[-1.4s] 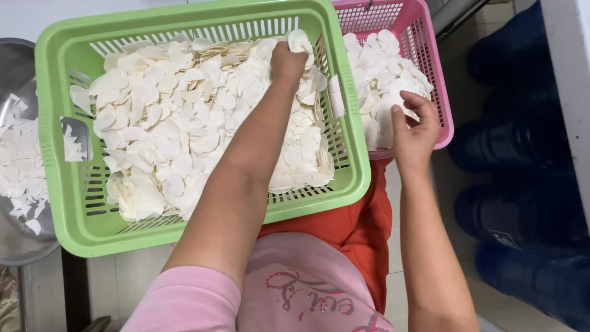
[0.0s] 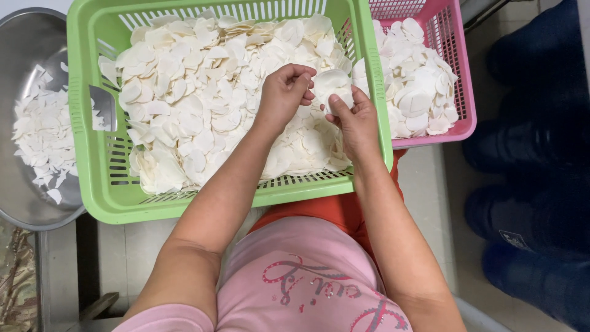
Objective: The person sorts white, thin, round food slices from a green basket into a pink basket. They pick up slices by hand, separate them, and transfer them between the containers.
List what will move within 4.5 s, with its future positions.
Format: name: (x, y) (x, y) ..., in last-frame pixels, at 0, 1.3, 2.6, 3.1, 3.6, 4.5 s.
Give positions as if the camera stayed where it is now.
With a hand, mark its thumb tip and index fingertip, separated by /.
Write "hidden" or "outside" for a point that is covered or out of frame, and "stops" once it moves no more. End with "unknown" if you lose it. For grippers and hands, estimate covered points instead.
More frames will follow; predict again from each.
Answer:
stack of round white slices: (332, 88) (344, 90) (338, 91) (413, 66) (436, 75) (436, 73)
broken white slice fragment: hidden hidden (309, 92) (201, 33) hidden hidden
left hand: (307, 76)/(314, 72) (328, 98)/(326, 92) (330, 94)/(320, 85) (207, 41)/(207, 35) (30, 53)/outside (299, 81)/(304, 67)
right hand: (333, 95)/(340, 83) (365, 83)/(352, 88) (344, 95)/(345, 85) (411, 74)/(413, 68) (443, 74)/(458, 68) (344, 93)/(348, 75)

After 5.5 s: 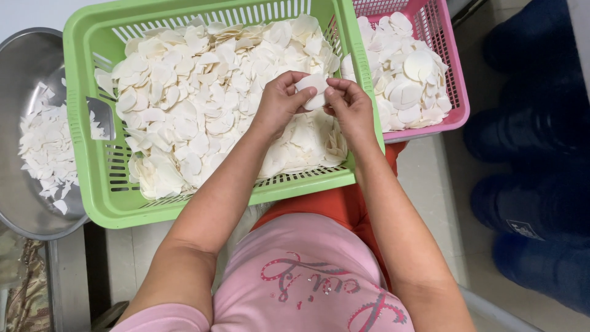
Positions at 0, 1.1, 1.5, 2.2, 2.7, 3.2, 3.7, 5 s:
small stack of oval white slices: (313, 90) (324, 90) (319, 92) (423, 70) (418, 68) stops
left hand: (313, 91)/(310, 77) (307, 87)/(314, 74) (304, 79)/(309, 76) (286, 92)/(293, 85) (284, 114)/(296, 109) (298, 93)/(287, 74) (292, 97)/(290, 75) (287, 70)/(299, 72)
right hand: (328, 90)/(329, 82) (329, 92)/(333, 79) (324, 96)/(330, 80) (423, 80)/(444, 66) (347, 86)/(346, 72) (335, 95)/(332, 82) (337, 94)/(335, 78) (320, 98)/(325, 85)

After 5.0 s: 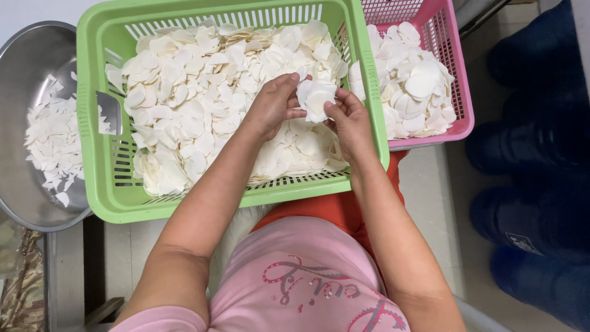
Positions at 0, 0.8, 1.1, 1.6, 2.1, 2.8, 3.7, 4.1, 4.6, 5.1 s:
bunch of thin white slices: (316, 98) (323, 95) (333, 94) (334, 92) (348, 100) (412, 77) (419, 82) stops
bunch of small round white slices: hidden hidden hidden hidden hidden hidden (291, 87) (321, 106) (321, 104) (335, 108)
left hand: (295, 76)/(307, 79) (318, 105)/(314, 83) (322, 114)/(314, 90) (299, 97)/(292, 79) (332, 108)/(337, 87) (178, 83)/(169, 67) (290, 89)/(294, 68) (276, 80)/(276, 64) (299, 89)/(299, 76) (331, 121)/(333, 102)
right hand: (326, 104)/(331, 92) (333, 97)/(332, 88) (331, 97)/(337, 93) (335, 97)/(342, 91) (359, 93)/(333, 96) (421, 78)/(432, 69) (313, 97)/(309, 88) (350, 86)/(316, 79) (351, 91)/(317, 75) (365, 90)/(322, 74)

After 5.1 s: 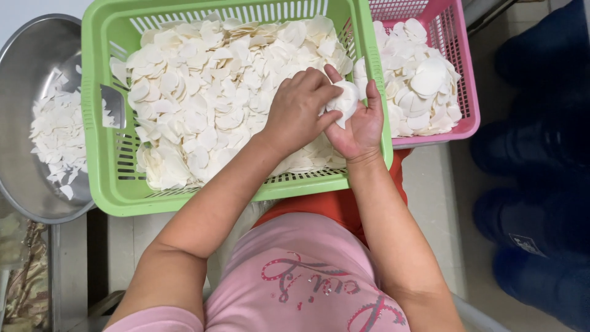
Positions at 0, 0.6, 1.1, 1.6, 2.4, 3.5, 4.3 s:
bunch of small round white slices: (341, 101) (331, 99) (419, 68) (417, 60) (429, 74) hidden hidden
bunch of broad white slices: hidden hidden hidden hidden (271, 68) (428, 55) (436, 74)
left hand: (337, 114)/(339, 95) (312, 79)/(316, 77) (144, 47)/(148, 38) (173, 95)/(153, 72) (258, 67)/(259, 58) (262, 97)/(273, 89) (274, 83)/(280, 59)
right hand: (372, 83)/(328, 66) (363, 79)/(323, 65) (447, 48)/(425, 38) (411, 53)/(426, 33) (297, 97)/(295, 84) (414, 60)/(423, 41) (347, 81)/(354, 56)

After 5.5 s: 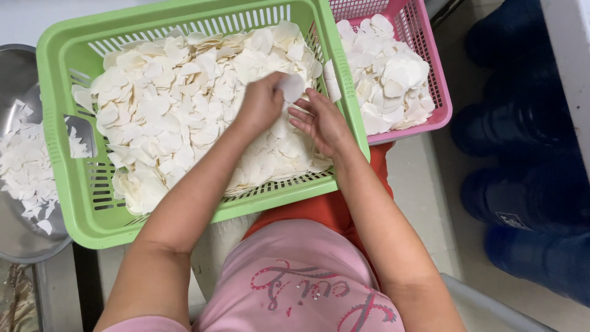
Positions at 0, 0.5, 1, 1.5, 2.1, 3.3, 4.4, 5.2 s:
round white slice stack: (290, 88) (324, 91) (315, 97) (308, 102) (401, 66) (403, 75) stops
left hand: (282, 93)/(290, 78) (272, 81)/(278, 75) (288, 93)/(286, 88) (278, 89)/(280, 83) (268, 85)/(268, 80) (272, 92)/(274, 86) (277, 94)/(279, 88) (155, 97)/(160, 82)
right hand: (312, 93)/(303, 90) (342, 82)/(314, 71) (311, 94)/(307, 82) (308, 95)/(300, 88) (409, 62)/(408, 47) (383, 100)/(397, 88) (380, 96)/(388, 89) (275, 94)/(269, 83)

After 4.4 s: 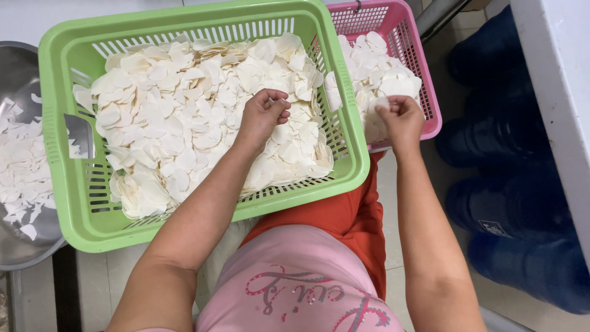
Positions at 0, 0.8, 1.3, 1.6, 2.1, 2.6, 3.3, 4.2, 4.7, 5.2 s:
handful of overlapping white slices: hidden hidden hidden hidden hidden (260, 84) (290, 108) (295, 109) (295, 112) (303, 119)
left hand: (284, 101)/(287, 97) (170, 99)/(173, 86) (51, 98)/(7, 64) (231, 72)/(201, 57) (213, 73)/(201, 59) (247, 85)/(243, 71) (288, 110)/(276, 85) (292, 110)/(278, 83) (283, 98)/(275, 88) (293, 99)/(292, 93)
right hand: (379, 108)/(387, 101) (286, 102)/(280, 91) (311, 103)/(307, 95) (313, 104)/(310, 95) (314, 103)/(309, 96) (309, 108)/(306, 97) (300, 114)/(307, 97) (316, 104)/(311, 97) (307, 109)/(309, 101) (292, 123)/(306, 102)

